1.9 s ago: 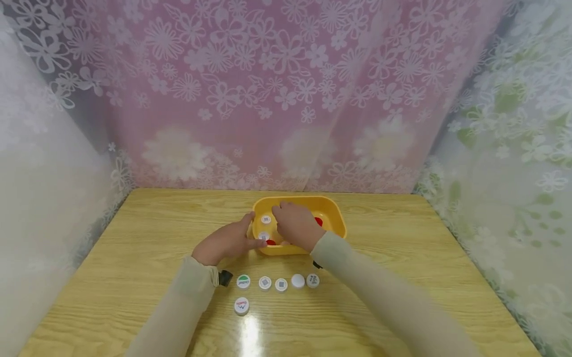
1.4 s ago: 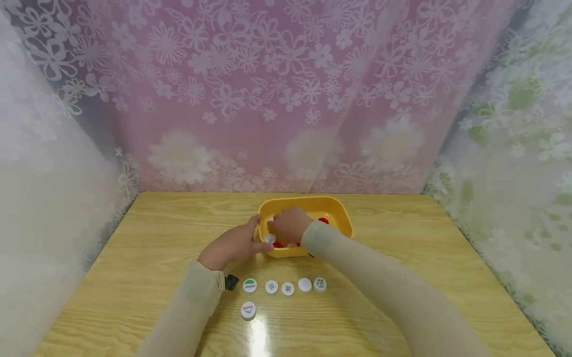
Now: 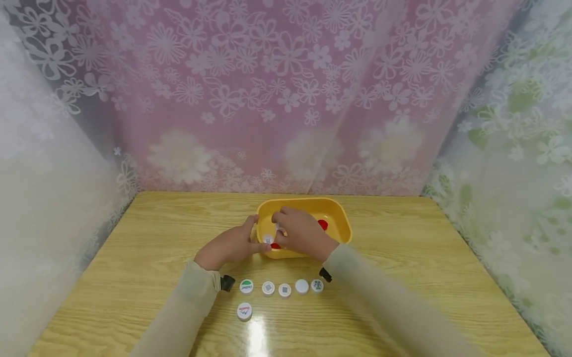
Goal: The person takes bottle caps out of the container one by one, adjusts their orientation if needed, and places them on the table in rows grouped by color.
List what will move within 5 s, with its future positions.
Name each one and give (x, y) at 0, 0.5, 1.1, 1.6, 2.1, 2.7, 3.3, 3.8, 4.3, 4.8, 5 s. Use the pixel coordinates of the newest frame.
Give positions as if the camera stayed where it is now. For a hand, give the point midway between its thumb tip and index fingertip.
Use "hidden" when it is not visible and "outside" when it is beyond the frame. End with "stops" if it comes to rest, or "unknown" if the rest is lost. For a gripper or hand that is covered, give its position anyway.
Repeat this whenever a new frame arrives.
white cap with QR code: (280, 229) (268, 270) (270, 300) (267, 312) (265, 313) (265, 311) stops
right hand: (283, 229) (272, 270) (275, 300) (276, 313) (276, 313) (276, 311) (278, 301) (275, 269) (278, 238) (276, 239) (277, 230)

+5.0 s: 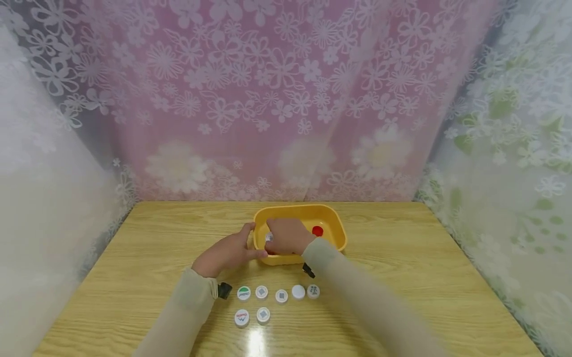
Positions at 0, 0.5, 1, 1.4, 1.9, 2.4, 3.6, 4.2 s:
white cap with QR code: (269, 237) (279, 276) (287, 309) (282, 320) (283, 318) (281, 316) (280, 310) (280, 310)
right hand: (273, 236) (284, 278) (290, 311) (286, 321) (290, 322) (292, 314) (291, 260) (295, 254)

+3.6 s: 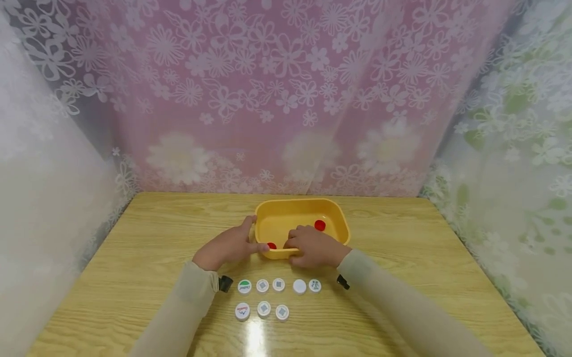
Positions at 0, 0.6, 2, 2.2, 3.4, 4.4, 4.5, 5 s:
white cap with QR code: hidden (291, 246) (286, 302) (299, 294) (298, 310) (300, 304) stops
right hand: (294, 255) (297, 250) (287, 307) (299, 302) (308, 315) (309, 306) (309, 300) (307, 281)

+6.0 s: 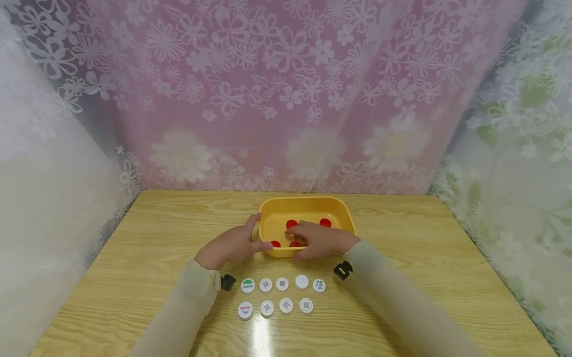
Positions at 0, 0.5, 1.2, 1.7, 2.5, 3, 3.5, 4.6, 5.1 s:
white cap with green lettering: hidden hidden hidden hidden hidden (288, 223) (304, 227) (324, 308) (327, 306)
red bottle cap: (275, 244) (272, 232) (274, 224) stops
red bottle cap: (291, 225) (290, 223) (290, 223) (290, 223) (289, 213) (282, 217) stops
red bottle cap: (295, 244) (300, 244) (307, 243) (307, 243) (278, 242) stops
red bottle cap: (334, 243) (334, 243) (334, 243) (334, 243) (287, 236) stops
red bottle cap: (325, 223) (325, 223) (322, 221) (322, 230) (313, 235) (305, 240) stops
right hand: (295, 248) (281, 256) (320, 224) (323, 235) (285, 242) (297, 227) (307, 232) (328, 309) (332, 310)

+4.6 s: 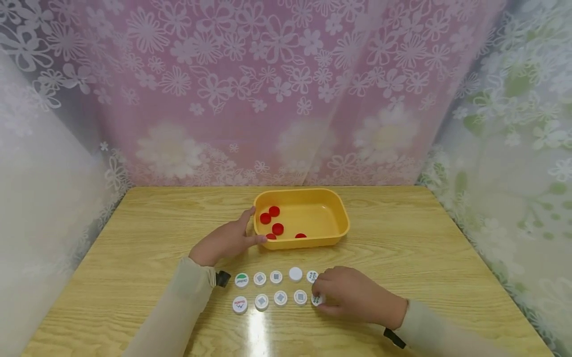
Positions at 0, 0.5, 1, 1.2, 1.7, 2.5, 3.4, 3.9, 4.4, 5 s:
yellow plastic container: (301, 219) (301, 219) (301, 219) (301, 219) (301, 219) (302, 218) (303, 218) (304, 219) (304, 218) (279, 212)
left hand: (268, 222) (268, 222) (268, 223) (268, 225) (268, 223) (265, 217) (266, 216) (266, 224) (266, 228) (244, 223)
right hand: (321, 301) (325, 302) (321, 300) (320, 300) (313, 271) (285, 228) (286, 236) (287, 233) (289, 230) (288, 237)

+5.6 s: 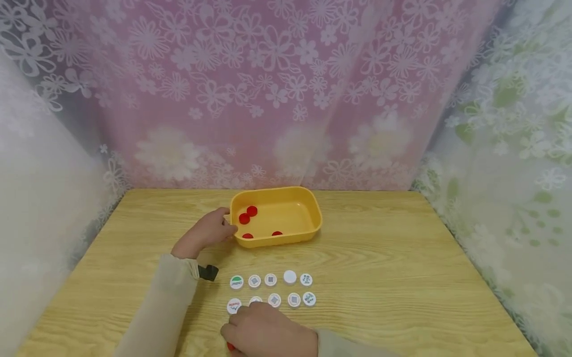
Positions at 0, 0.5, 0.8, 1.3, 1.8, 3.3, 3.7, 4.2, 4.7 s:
red bottle cap: (277, 234) (277, 234) (277, 234) (277, 234) (277, 234) (274, 238) (268, 246) (258, 287) (250, 339)
right hand: (237, 350) (242, 342) (241, 347) (242, 326) (265, 233) (285, 236) (280, 248) (275, 288) (267, 335)

